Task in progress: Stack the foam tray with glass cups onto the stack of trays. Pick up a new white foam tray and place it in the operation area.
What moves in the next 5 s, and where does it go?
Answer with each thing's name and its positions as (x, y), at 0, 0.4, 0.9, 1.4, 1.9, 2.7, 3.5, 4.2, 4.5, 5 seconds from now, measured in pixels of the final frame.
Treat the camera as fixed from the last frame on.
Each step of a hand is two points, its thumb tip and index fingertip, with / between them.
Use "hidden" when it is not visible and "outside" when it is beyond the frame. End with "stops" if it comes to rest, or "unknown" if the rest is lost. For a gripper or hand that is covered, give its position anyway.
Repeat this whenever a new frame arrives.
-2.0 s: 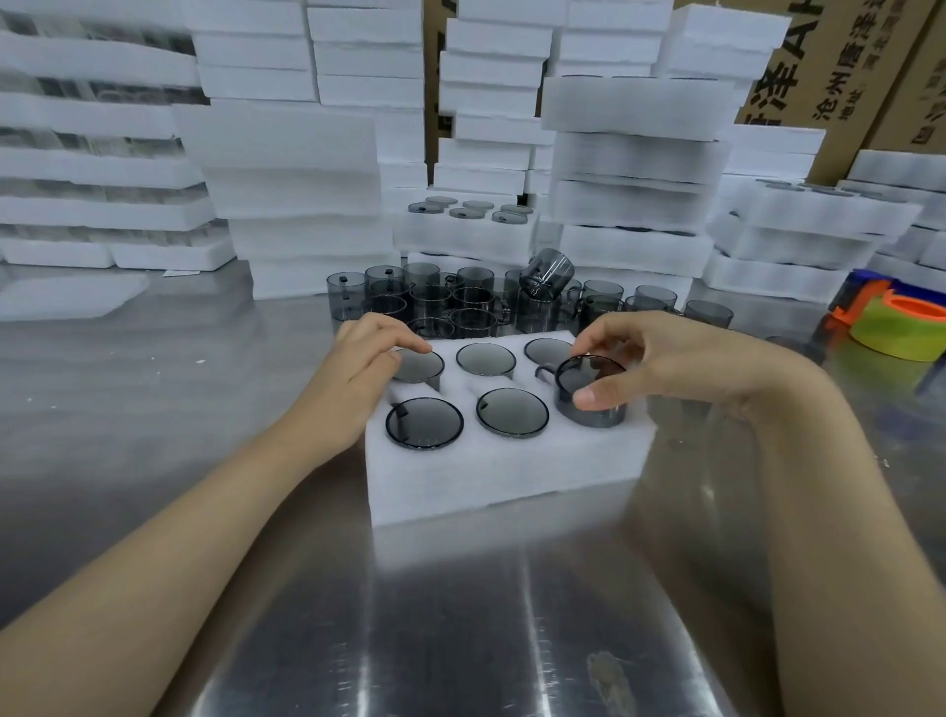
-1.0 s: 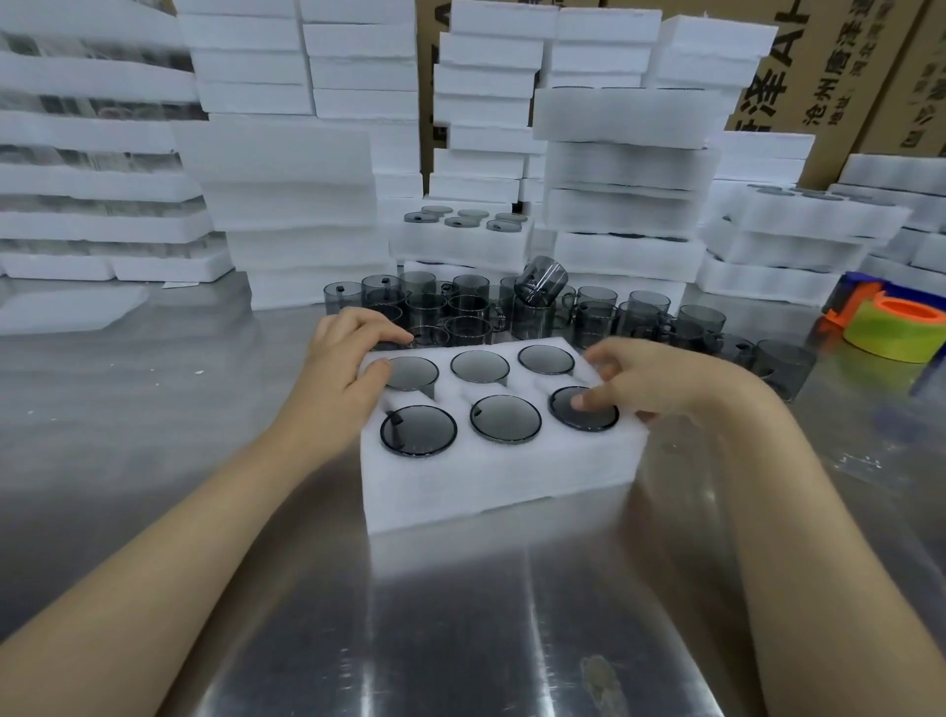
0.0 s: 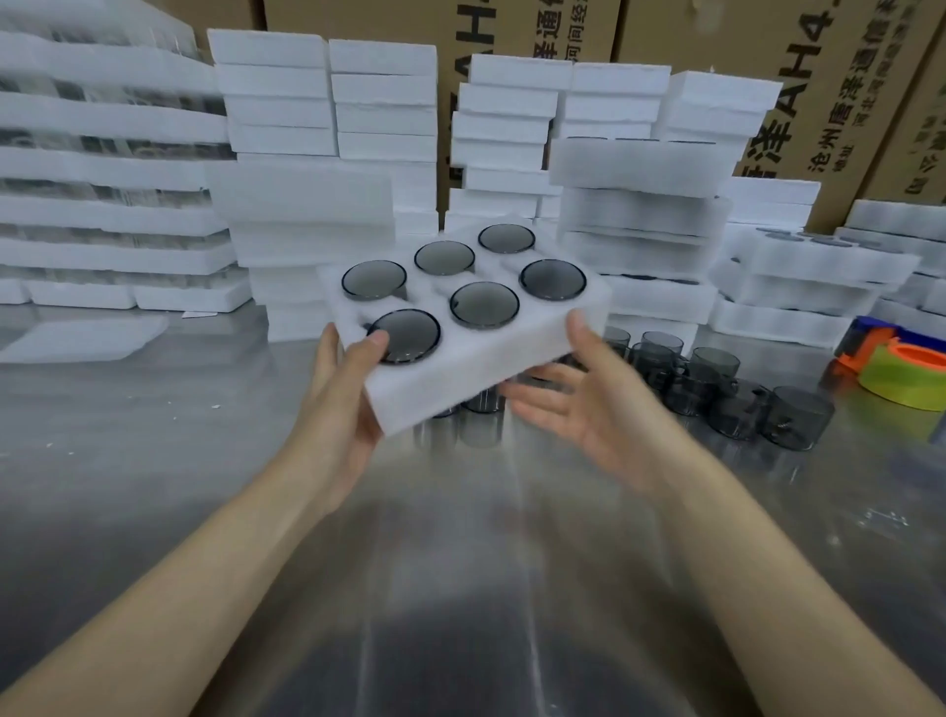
white foam tray: (466, 325) (509, 314) (485, 258) (485, 236) (478, 238) (484, 242) stops
black glass cup: (553, 279) (599, 281) (550, 233) (536, 224) (526, 224) stops
white foam tray: (300, 191) (300, 191) (300, 191) (300, 191) (300, 191) (277, 113) (478, 459) stops
black glass cup: (556, 322) (556, 322) (556, 322) (556, 322) (556, 322) (556, 322) (556, 322) (556, 322) (548, 321) (617, 310)
left hand: (387, 331)/(380, 300) (403, 364)/(401, 327) (407, 384)/(414, 355) (407, 393)/(420, 370) (411, 396)/(425, 377) (402, 399)/(419, 356) (350, 372)/(364, 355) (378, 392)/(399, 351) (376, 397)/(403, 353) (381, 405)/(408, 356)
right hand: (566, 316)/(531, 330) (574, 310)/(553, 308) (525, 247)/(524, 257) (496, 224)/(510, 252) (478, 242)/(480, 250) (328, 177)/(327, 155) (524, 394)/(485, 411) (558, 339)/(583, 304) (541, 335)/(584, 286) (600, 324)/(635, 291)

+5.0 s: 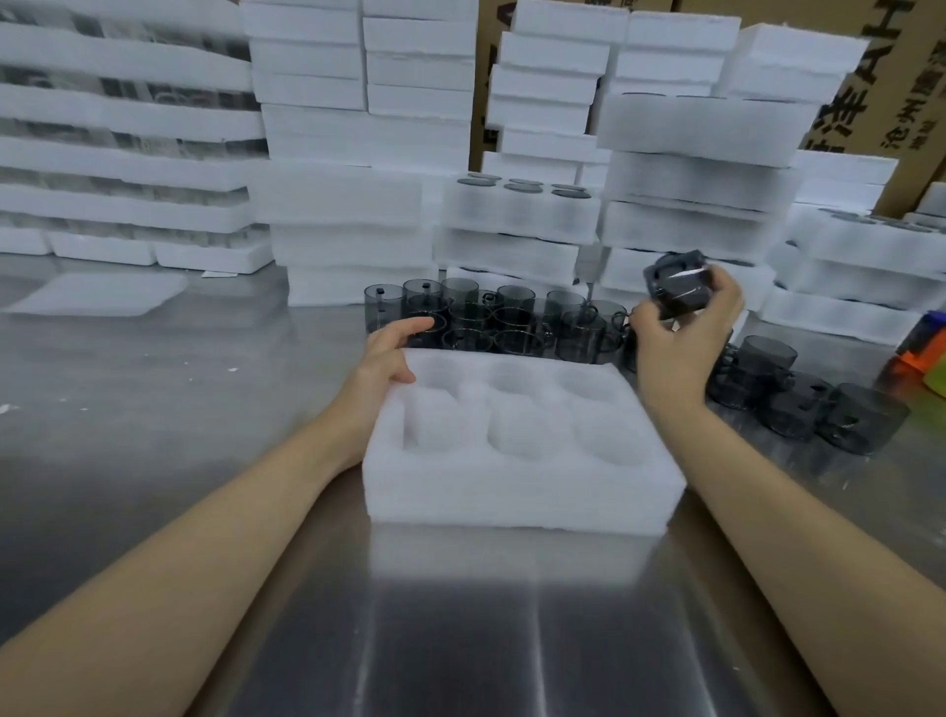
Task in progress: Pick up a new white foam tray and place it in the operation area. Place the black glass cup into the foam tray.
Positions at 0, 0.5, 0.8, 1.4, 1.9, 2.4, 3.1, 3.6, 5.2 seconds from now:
white foam tray: (520, 444) (535, 464) stops
black glass cup: (680, 285) (510, 318) (504, 334) (479, 322) (487, 311) (467, 310) (450, 377) (464, 377) (474, 384)
black glass cup: (656, 348) (656, 348) (656, 348) (656, 348) (656, 348) (656, 348) (656, 348) (656, 348) (522, 335)
left hand: (407, 378)/(437, 326) (414, 354)/(428, 316) (460, 354)/(448, 296) (458, 354)/(439, 329) (456, 353)/(442, 334) (440, 359)/(467, 369) (441, 355)/(453, 340) (429, 366)/(453, 343) (458, 372)/(457, 338)
right hand: (649, 303)/(693, 267) (475, 357)/(515, 266) (492, 394)/(478, 296) (488, 365)/(475, 285) (488, 333)/(499, 275) (476, 336)/(483, 275) (462, 373)/(455, 374) (472, 389)/(455, 374) (504, 378)/(514, 292)

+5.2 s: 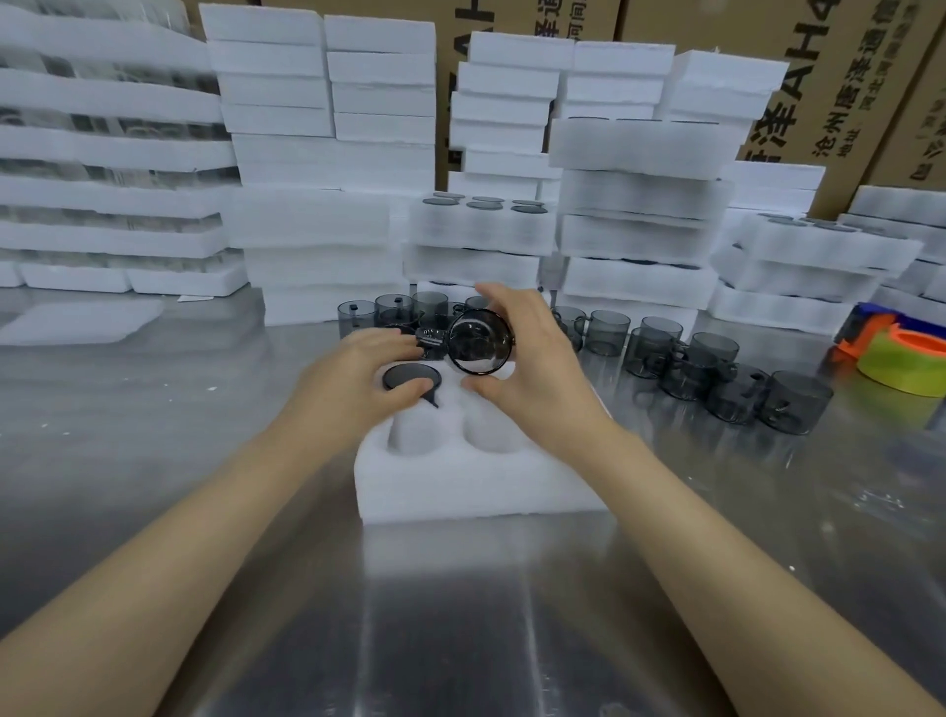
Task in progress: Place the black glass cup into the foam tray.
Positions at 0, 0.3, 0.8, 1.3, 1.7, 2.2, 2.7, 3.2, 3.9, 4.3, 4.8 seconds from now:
black glass cup: (479, 342) (472, 350) (475, 337) (465, 333) (500, 333) (483, 371) (479, 380) stops
black glass cup: (649, 353) (649, 353) (649, 353) (649, 353) (649, 353) (649, 353) (649, 353) (641, 350) (604, 356) (597, 355) (591, 306)
left hand: (425, 379)/(423, 347) (424, 373)/(426, 368) (430, 382)/(427, 383) (430, 401)/(452, 391) (423, 379)/(434, 376) (424, 373)/(434, 367) (424, 372)/(433, 371) stops
right hand: (466, 382)/(471, 303) (460, 394)/(461, 315) (484, 372)/(468, 291) (461, 359)/(461, 322) (502, 345)/(508, 285) (466, 380)/(468, 369) (466, 369)/(457, 381) (624, 368)/(640, 332) (594, 353)/(589, 359) (576, 361)/(600, 352) (556, 332)/(601, 328)

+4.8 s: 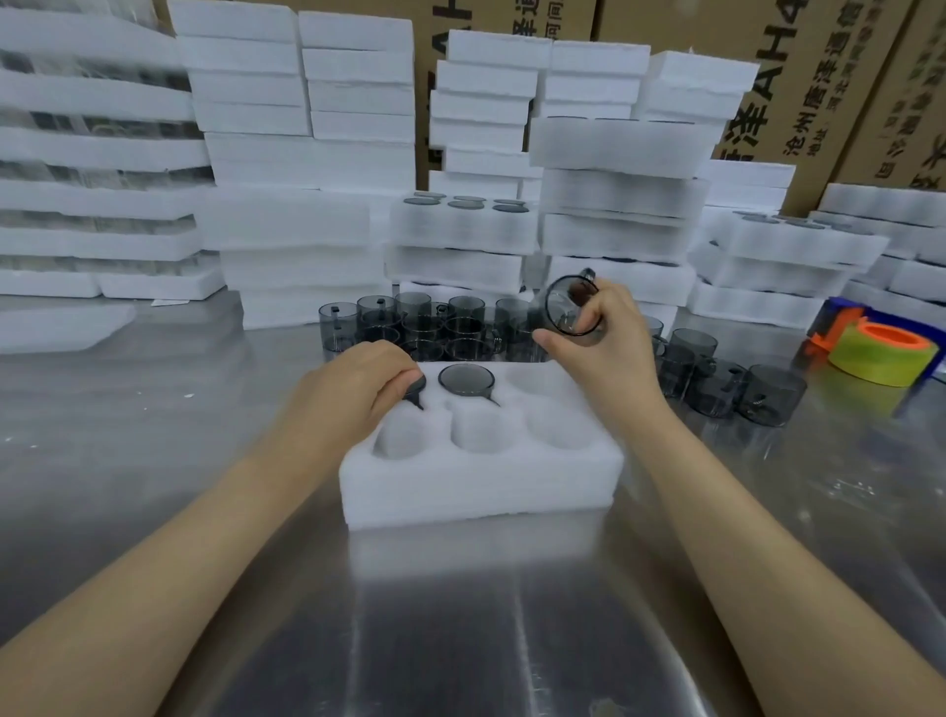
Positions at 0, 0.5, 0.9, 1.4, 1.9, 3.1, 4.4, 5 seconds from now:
black glass cup: (573, 305) (526, 331) (515, 339) (554, 317) (538, 364) (530, 370) (537, 384) (530, 372)
left hand: (407, 370)/(414, 379) (407, 368)/(414, 380) (408, 366)/(413, 380) (405, 368)/(410, 379) (405, 366)/(411, 382) (404, 365)/(408, 379) (354, 375)/(361, 347) (328, 367)/(339, 351)
right hand: (540, 331)/(584, 326) (485, 360)/(530, 299) (493, 367)/(509, 302) (512, 308)/(556, 297) (512, 341)/(528, 343) (531, 340)/(510, 326) (506, 393)/(509, 367) (496, 398)/(498, 349)

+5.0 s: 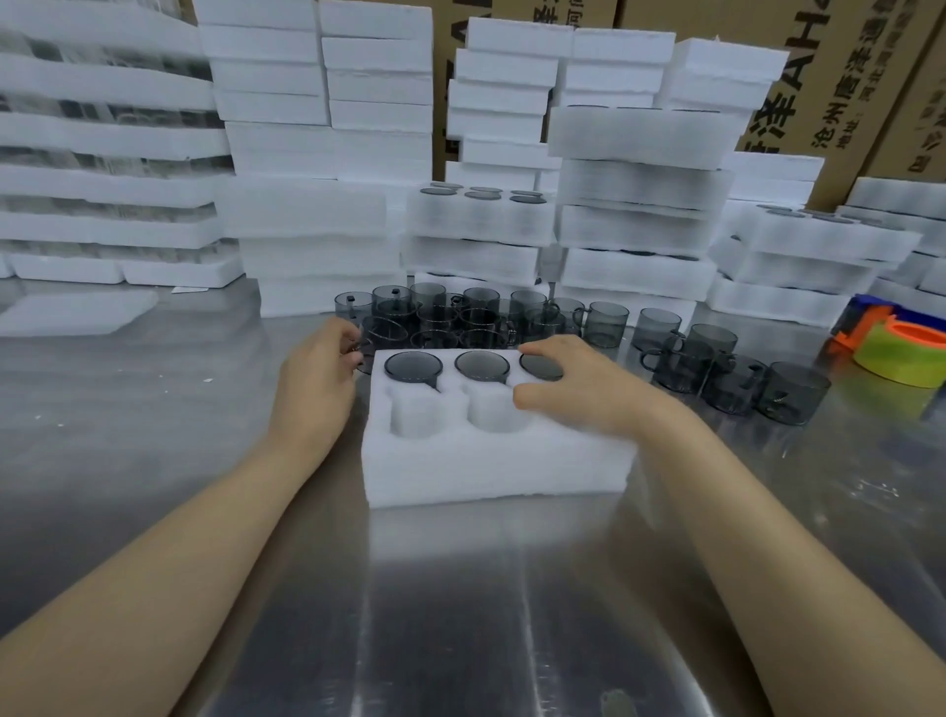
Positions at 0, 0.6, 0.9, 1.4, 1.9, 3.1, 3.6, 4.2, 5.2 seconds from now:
black glass cup: (384, 337) (434, 276) (461, 305) (428, 318) (435, 335) (411, 387) (409, 404) stops
black glass cup: (683, 367) (683, 367) (683, 367) (683, 367) (683, 367) (683, 367) (683, 367) (678, 365) (632, 373)
left hand: (344, 355)/(354, 339) (375, 307)/(386, 284) (434, 363)/(433, 316) (461, 390)/(409, 288) (392, 321)/(416, 290) (378, 368)/(421, 353) (405, 378)/(434, 352) (407, 374)/(432, 351) (408, 374)/(435, 362)
right hand: (510, 389)/(513, 340) (482, 325)/(485, 274) (475, 329)/(479, 264) (456, 367)/(459, 272) (467, 350)/(456, 316) (430, 391)/(412, 372) (420, 421)/(405, 422) (662, 363)/(665, 346) (625, 374)/(641, 354)

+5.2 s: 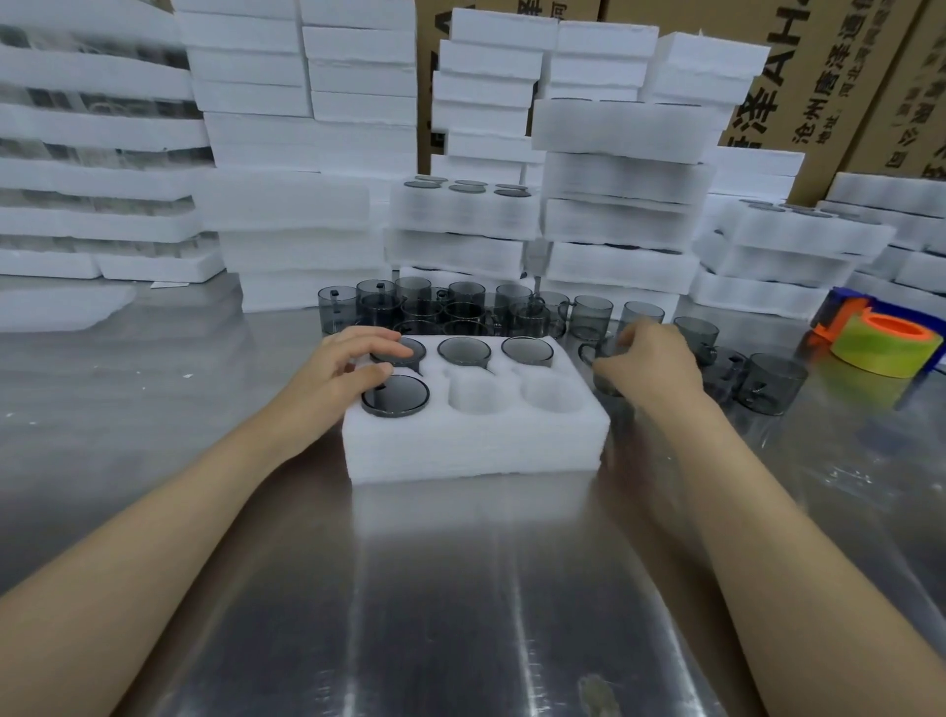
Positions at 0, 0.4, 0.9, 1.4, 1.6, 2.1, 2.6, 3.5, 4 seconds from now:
black glass cup: (613, 365) (497, 318) (463, 332) (484, 327) (493, 325) (492, 319) (470, 357) (470, 380) (467, 396)
right hand: (608, 367)/(623, 346) (462, 347)/(501, 289) (433, 368)/(472, 297) (463, 362)/(493, 291) (473, 360)/(501, 290) (449, 349)/(509, 284) (431, 352)/(475, 340) (439, 387)/(419, 350) (429, 431)/(421, 361)

